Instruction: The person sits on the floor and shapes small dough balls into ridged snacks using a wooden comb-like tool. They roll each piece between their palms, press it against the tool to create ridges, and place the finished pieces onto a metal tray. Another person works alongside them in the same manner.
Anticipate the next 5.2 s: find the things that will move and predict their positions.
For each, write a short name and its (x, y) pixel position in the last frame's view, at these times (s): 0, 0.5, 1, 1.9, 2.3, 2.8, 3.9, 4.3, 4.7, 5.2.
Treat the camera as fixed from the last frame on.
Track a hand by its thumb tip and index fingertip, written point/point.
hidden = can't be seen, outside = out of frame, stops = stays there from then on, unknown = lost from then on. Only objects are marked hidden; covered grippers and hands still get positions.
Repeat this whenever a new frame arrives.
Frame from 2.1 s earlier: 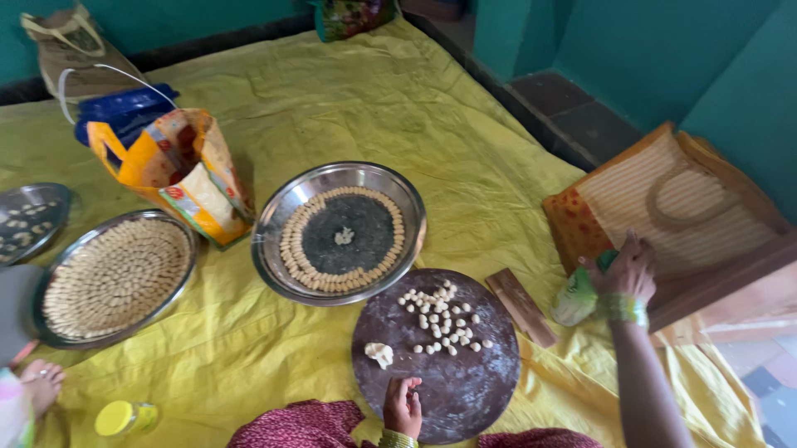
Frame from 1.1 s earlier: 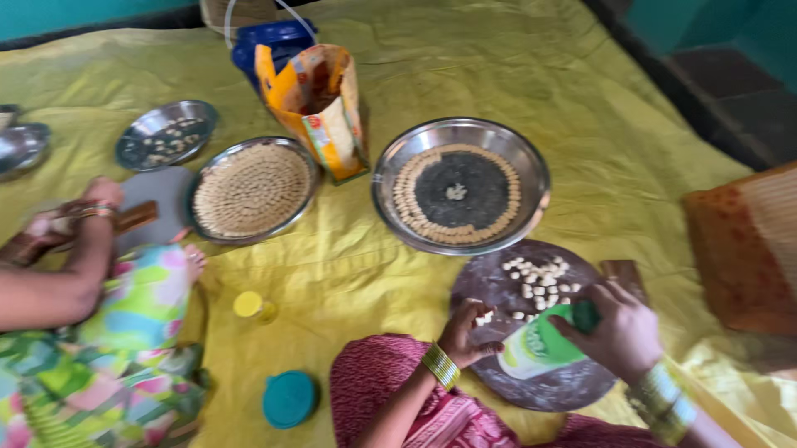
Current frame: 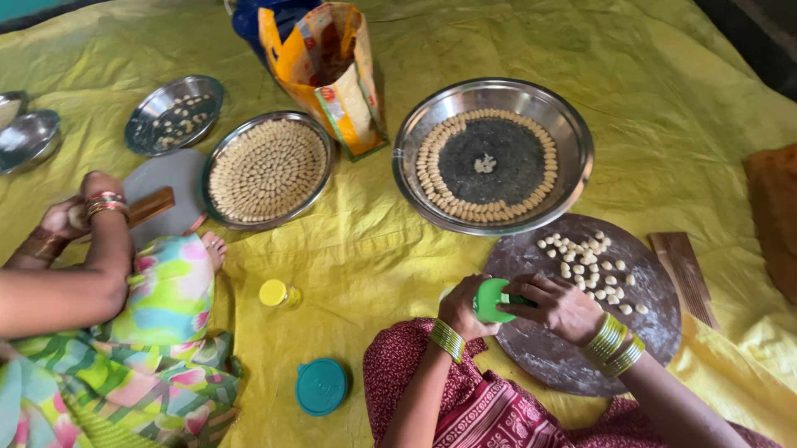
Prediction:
green plastic bottle: (491, 301) (491, 292) (535, 333) outside (796, 275) stops
dark green bottle cap: (517, 300) (573, 348) (573, 345) stops
left hand: (502, 319)/(491, 279) (503, 314)/(477, 267) (549, 355)/(559, 305) outside outside (772, 284)/(749, 293) (630, 324)/(636, 334) (621, 374)/(607, 365) (576, 294)/(564, 323) (622, 342)/(590, 324)
right hand: (521, 311)/(501, 300) (555, 355)/(578, 334) (638, 320)/(625, 288) outside outside outside (617, 327)/(599, 302) (613, 349)/(611, 333) (564, 347)/(565, 336) (602, 344)/(586, 328)

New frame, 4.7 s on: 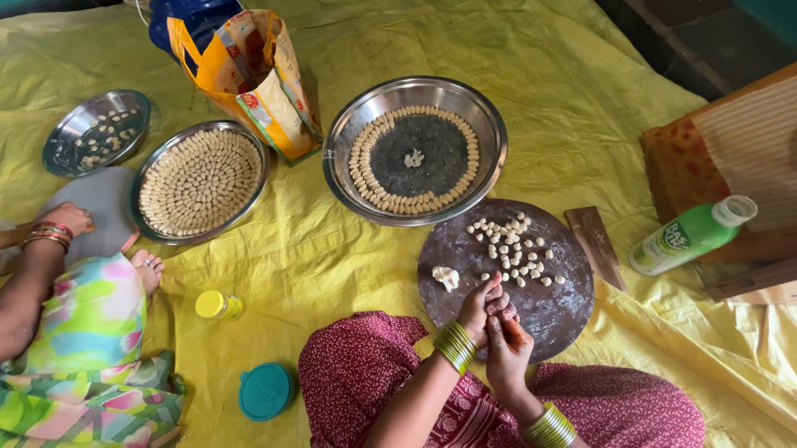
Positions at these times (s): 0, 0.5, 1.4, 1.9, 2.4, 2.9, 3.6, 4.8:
green plastic bottle: (687, 238) (687, 238) (687, 238) (687, 238) (687, 238) (687, 238) (687, 238) (680, 208)
dark green bottle cap: (505, 315) (505, 315) (505, 315) (505, 315) (505, 315) (505, 315) hidden (755, 195)
left hand: (495, 271)/(486, 299) (545, 312)/(518, 300) (545, 288)/(569, 306) (566, 323)/(546, 310) (561, 377)/(556, 374) (571, 299)/(581, 285) (551, 338)/(549, 332) (687, 247)/(668, 217)
right hand: (492, 322)/(493, 312) (528, 316)/(514, 303) (555, 325)/(555, 301) (554, 302)/(551, 268) (537, 307)/(548, 325) (579, 274)/(572, 257) (556, 327)/(550, 315) (722, 189)/(768, 182)

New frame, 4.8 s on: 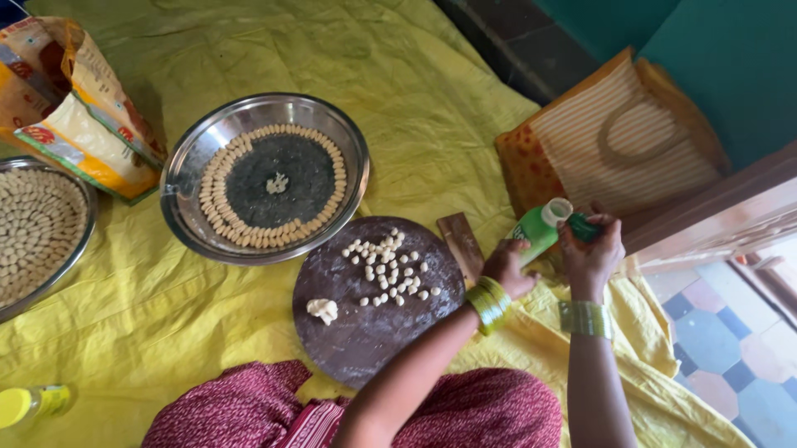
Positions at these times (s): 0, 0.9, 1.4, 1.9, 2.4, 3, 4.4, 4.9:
green plastic bottle: (534, 234) (526, 245) (546, 249) stops
dark green bottle cap: (582, 227) (547, 227) (577, 220) stops
lump of dough: (323, 310) (323, 310) (323, 310) (323, 310) (323, 310) (323, 310) (319, 307) (363, 271)
left hand: (540, 274)/(524, 246) (536, 267)/(519, 231) (458, 318)/(458, 316) (417, 391)/(414, 388) (403, 312)/(402, 334) (483, 361)/(445, 300) (296, 322)/(300, 316) (308, 315)/(309, 309)
right hand: (558, 223)/(588, 217) (543, 220)/(557, 204) (437, 320)/(431, 302) (421, 372)/(415, 361) (404, 358)/(399, 350) (480, 343)/(410, 306) (327, 328)/(313, 303) (365, 245)/(361, 261)

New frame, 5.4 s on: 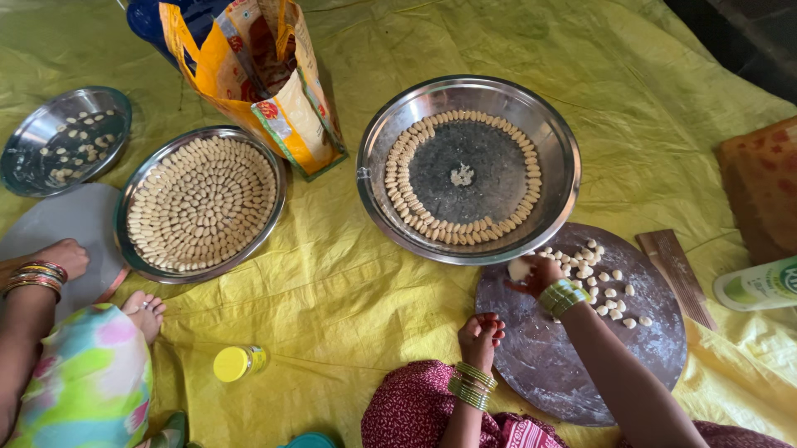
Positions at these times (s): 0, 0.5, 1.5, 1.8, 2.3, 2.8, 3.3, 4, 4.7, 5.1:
lump of dough: (519, 269) hidden hidden hidden (549, 242) stops
steel tray with a ring of ridged snacks: (468, 171) (468, 171) (450, 207) (443, 243) (421, 241) stops
wooden comb: (675, 276) (675, 276) (675, 276) (675, 276) (675, 276) (675, 276) (675, 276) (679, 280) (756, 339) (630, 362)
left hand: (494, 321)/(495, 317) (482, 304)/(479, 301) (415, 283)/(381, 288) (406, 323)/(407, 322) outside outside outside outside (546, 395)/(547, 380) (489, 357)/(533, 363)
right hand: (526, 255)/(527, 253) (526, 266)/(528, 256) (536, 287)/(533, 262) (532, 317)/(530, 308) (642, 326)/(634, 317) (750, 350)/(760, 325) (721, 343)/(729, 326) (702, 331)/(724, 325) outside outside

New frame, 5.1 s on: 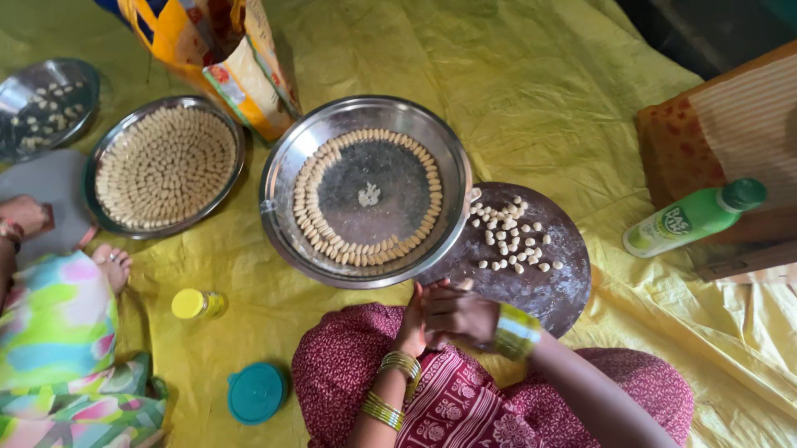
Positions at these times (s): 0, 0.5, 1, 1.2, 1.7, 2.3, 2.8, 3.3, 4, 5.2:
wooden comb: (536, 289) (445, 313) (462, 304) (461, 293) (466, 285) (452, 288) (455, 289) stops
small dough ball: hidden hidden hidden (563, 266) (542, 263) (554, 278) (560, 283) (566, 281) (556, 265) (556, 265)
left hand: (420, 285)/(452, 287) (394, 292)/(435, 290) (432, 298)/(445, 284) (443, 304)/(444, 279) (443, 304)/(446, 302) (431, 310)/(438, 299) (432, 314)/(439, 302) stops
right hand: (429, 344)/(435, 337) (479, 263)/(482, 245) (547, 270)/(532, 264) (571, 270)/(565, 259) (542, 276)/(539, 268) (564, 282)/(558, 274) (569, 288)/(560, 277) (571, 286)/(564, 278) (586, 285)/(582, 277) (588, 285)/(584, 275)

